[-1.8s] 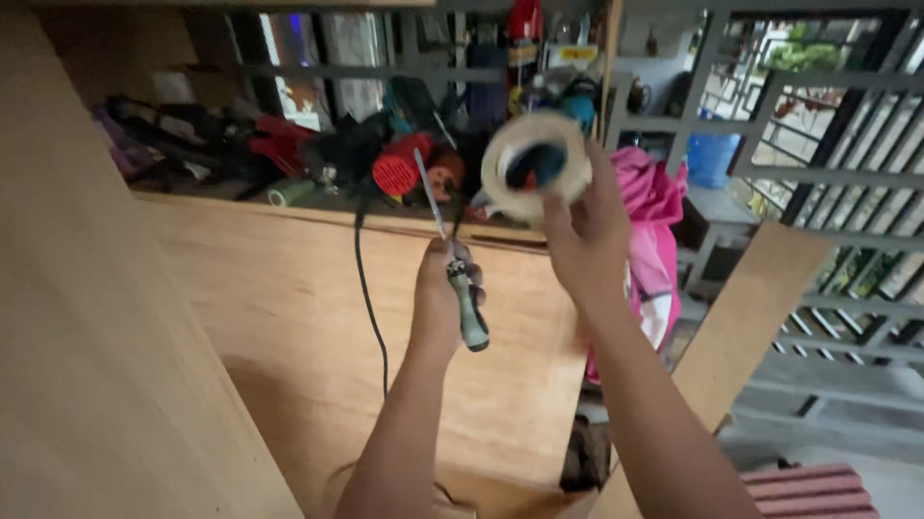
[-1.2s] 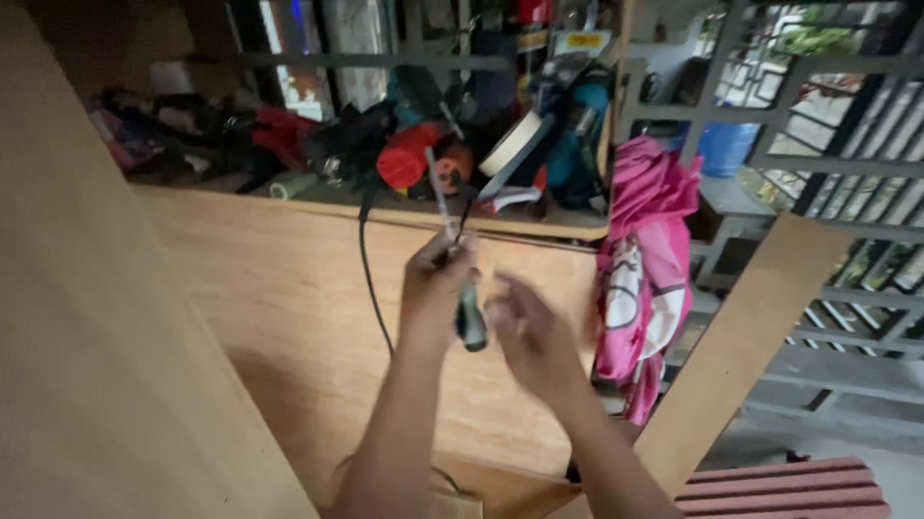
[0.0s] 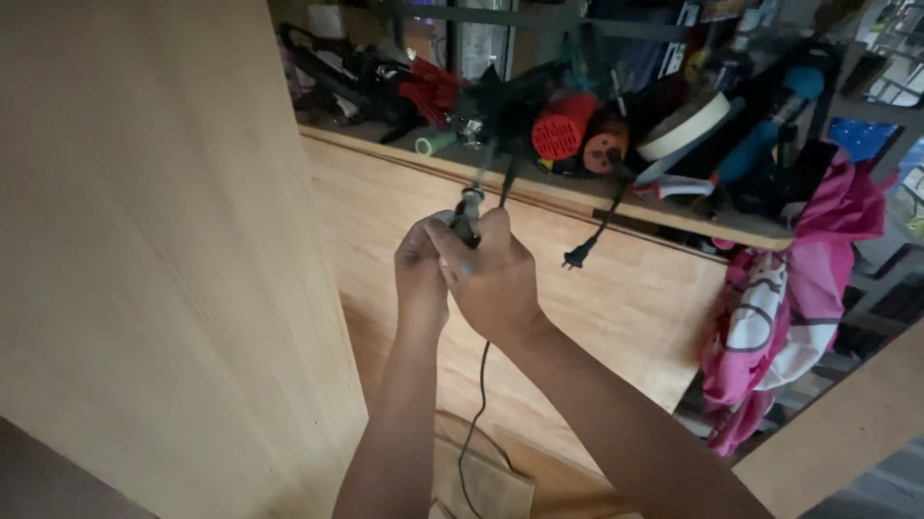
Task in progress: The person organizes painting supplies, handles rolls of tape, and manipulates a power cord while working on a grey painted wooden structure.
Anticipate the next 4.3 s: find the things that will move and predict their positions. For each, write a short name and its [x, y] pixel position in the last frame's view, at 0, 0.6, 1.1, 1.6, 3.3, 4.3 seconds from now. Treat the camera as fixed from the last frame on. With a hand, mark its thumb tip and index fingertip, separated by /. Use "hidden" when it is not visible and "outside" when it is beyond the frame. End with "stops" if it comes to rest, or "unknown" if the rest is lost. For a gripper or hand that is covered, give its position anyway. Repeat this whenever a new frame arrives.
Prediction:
green-handled screwdriver: [469, 205] [451, 198] [484, 167] [474, 158] hidden hidden
left hand: [449, 230]/[453, 222] [421, 207]/[435, 209] [448, 202]/[462, 195] [440, 220]/[450, 206] outside unknown
right hand: [455, 233]/[439, 224] [440, 208]/[414, 202] [467, 190]/[453, 168] [466, 171]/[461, 161] unknown

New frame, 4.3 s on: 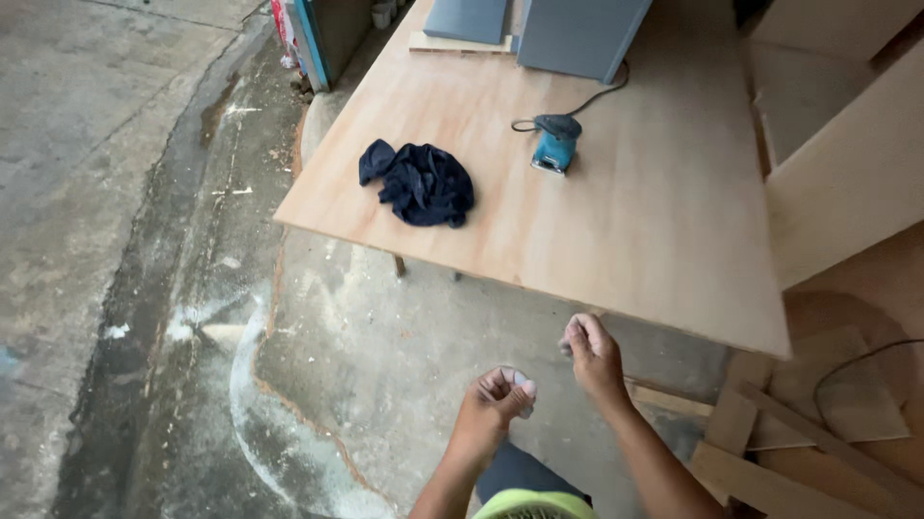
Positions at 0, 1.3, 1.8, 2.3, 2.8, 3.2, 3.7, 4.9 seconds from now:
black power cord with plug: [601, 94] [601, 94] [601, 94] [601, 94] [601, 94] [601, 94] hidden outside
left hand: [533, 388]/[527, 394] [485, 184]/[479, 188] [454, 188]/[452, 186] [286, 159]/[287, 152] [234, 70]/[239, 69] outside outside outside
right hand: [571, 327]/[568, 333] [514, 181]/[513, 183] [466, 177]/[464, 178] [328, 131]/[329, 130] [309, 90]/[311, 90] [342, 10]/[343, 13] outside outside

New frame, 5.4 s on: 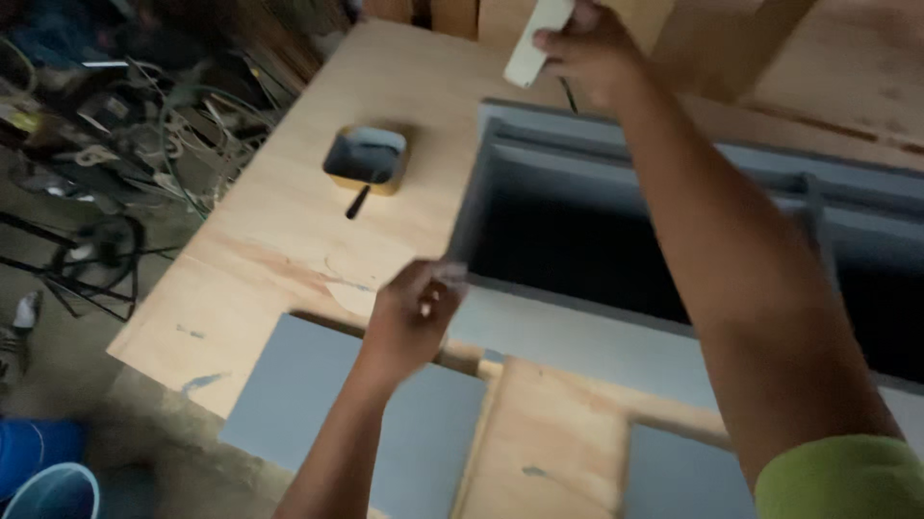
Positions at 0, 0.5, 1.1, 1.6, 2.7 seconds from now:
white extension socket: [537, 43] [543, 20] [588, 27] [603, 18] [766, 113]
black power cord with plug: [569, 94] [579, 103] [604, 78] [623, 55] [921, 93]
left hand: [453, 285]/[462, 276] [382, 187]/[393, 179] [563, 68]/outside [598, 52]/[598, 20] [727, 202]/[722, 165]
right hand: [539, 39]/[541, 21] [535, 25]/[559, 11] [578, 32]/[591, 27] [621, 65]/[628, 72] [901, 126]/outside

